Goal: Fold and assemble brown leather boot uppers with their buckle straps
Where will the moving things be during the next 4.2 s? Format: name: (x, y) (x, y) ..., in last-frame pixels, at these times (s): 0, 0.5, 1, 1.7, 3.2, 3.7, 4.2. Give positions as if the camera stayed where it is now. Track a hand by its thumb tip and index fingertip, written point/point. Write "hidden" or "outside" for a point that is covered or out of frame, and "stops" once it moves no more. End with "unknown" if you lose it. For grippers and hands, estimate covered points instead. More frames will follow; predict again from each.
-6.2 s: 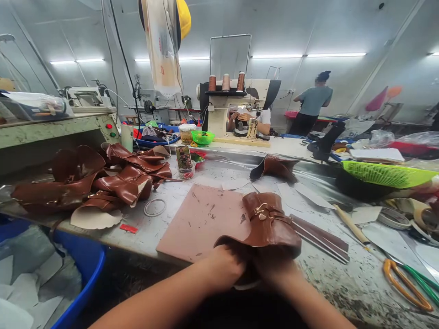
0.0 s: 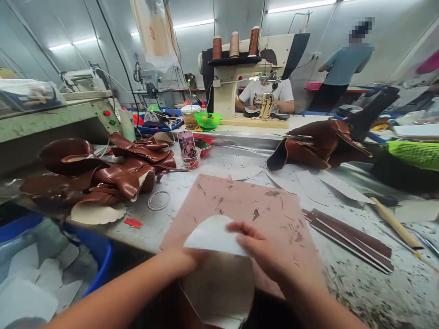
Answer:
brown leather boot upper with buckle strap: hidden (216, 292) (220, 291) (214, 268) hidden (225, 220) (223, 232)
white rounded toe stiffener: (214, 237) (219, 245) (220, 243) (212, 234) hidden hidden hidden
white heel stiffener sheet: (283, 181) (283, 181) (283, 181) (283, 181) (278, 183) (287, 247) (280, 273)
right hand: (245, 238)/(235, 231) (238, 252)/(230, 243) (234, 251)/(224, 244) (241, 220)/(232, 209) (269, 169)/(271, 169) (295, 235)/(290, 231) (295, 266)/(287, 262)

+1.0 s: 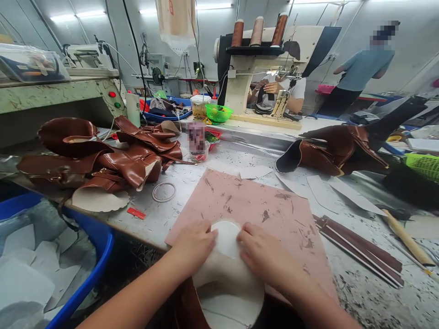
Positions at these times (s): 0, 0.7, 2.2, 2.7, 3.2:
brown leather boot upper with buckle strap: (225, 288) (225, 266) hidden (231, 216) (231, 229)
white rounded toe stiffener: (226, 239) (223, 231) hidden hidden hidden
white heel stiffener sheet: (294, 185) (294, 185) (288, 183) (301, 250) (290, 275)
left hand: (212, 238)/(215, 238) (208, 304)/(201, 301) unknown
right hand: (241, 248)/(230, 241) (256, 219)/(245, 207) (279, 168)/(280, 168) (309, 239)/(301, 233) (305, 269)/(295, 264)

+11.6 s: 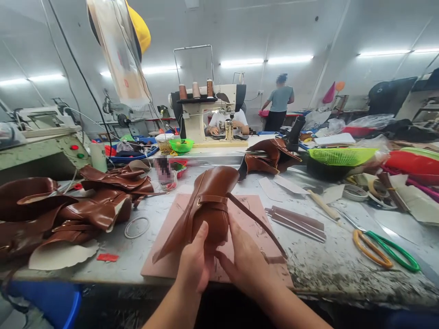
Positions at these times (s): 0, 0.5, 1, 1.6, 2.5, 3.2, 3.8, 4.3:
brown leather boot upper with buckle strap: (206, 210) (208, 216) (213, 212) (207, 216) (216, 234) (220, 237) (221, 239) (223, 229)
left hand: (208, 219)/(217, 219) (215, 233)/(217, 222) (204, 231)/(213, 220) (210, 241)/(223, 230) (194, 258)/(199, 243) (199, 259)/(201, 246) (204, 253)/(203, 250) (199, 257)/(207, 241)
right hand: (222, 248)/(229, 214) (238, 237)/(235, 210) (238, 243)/(232, 226) (235, 251)/(228, 231) (216, 253)/(214, 238) (224, 244)/(225, 225) (219, 255)/(221, 236) (222, 243)/(222, 223)

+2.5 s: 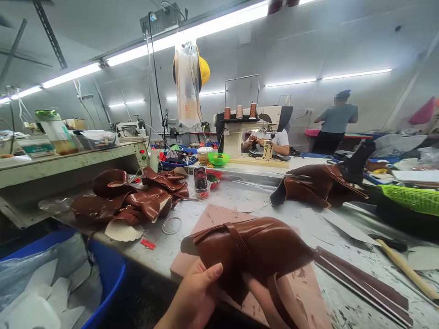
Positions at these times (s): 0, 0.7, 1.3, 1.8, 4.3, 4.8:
brown leather boot upper with buckle strap: (247, 251) (251, 257) (251, 259) (255, 249) (257, 278) (254, 290)
left hand: (225, 267)/(231, 254) (229, 270)/(231, 259) (233, 266)/(233, 263) (231, 267)/(238, 254) (243, 291)/(251, 275) (222, 318)/(227, 321)
right hand: (245, 271)/(244, 255) (254, 266)/(256, 246) (248, 275)/(250, 257) (252, 263)/(254, 243) unknown

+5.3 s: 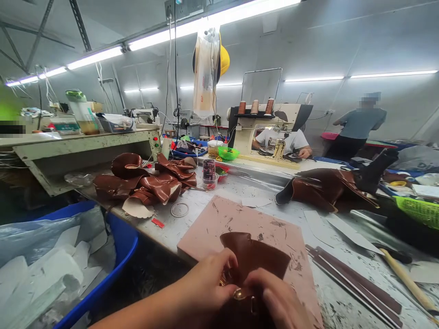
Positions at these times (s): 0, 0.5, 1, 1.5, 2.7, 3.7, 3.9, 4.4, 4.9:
brown leather boot upper with buckle strap: (252, 274) (252, 286) (248, 284) (249, 274) (254, 277) (248, 281) (249, 282) (253, 285) (254, 280)
left hand: (235, 288)/(236, 271) (249, 272)/(245, 274) (250, 267)/(249, 263) (255, 278)/(265, 276) (262, 261)/(253, 249) (264, 265)/(256, 254) (264, 266)/(260, 256) (249, 263)/(261, 258) (252, 259)/(261, 254)
right hand: (255, 289)/(242, 287) (267, 263)/(265, 263) (263, 266)/(256, 248) (250, 268)/(249, 271) (271, 240)/(263, 237) (270, 263)/(259, 255) (266, 263)/(258, 259) (271, 246)/(274, 255) (277, 241)/(279, 233)

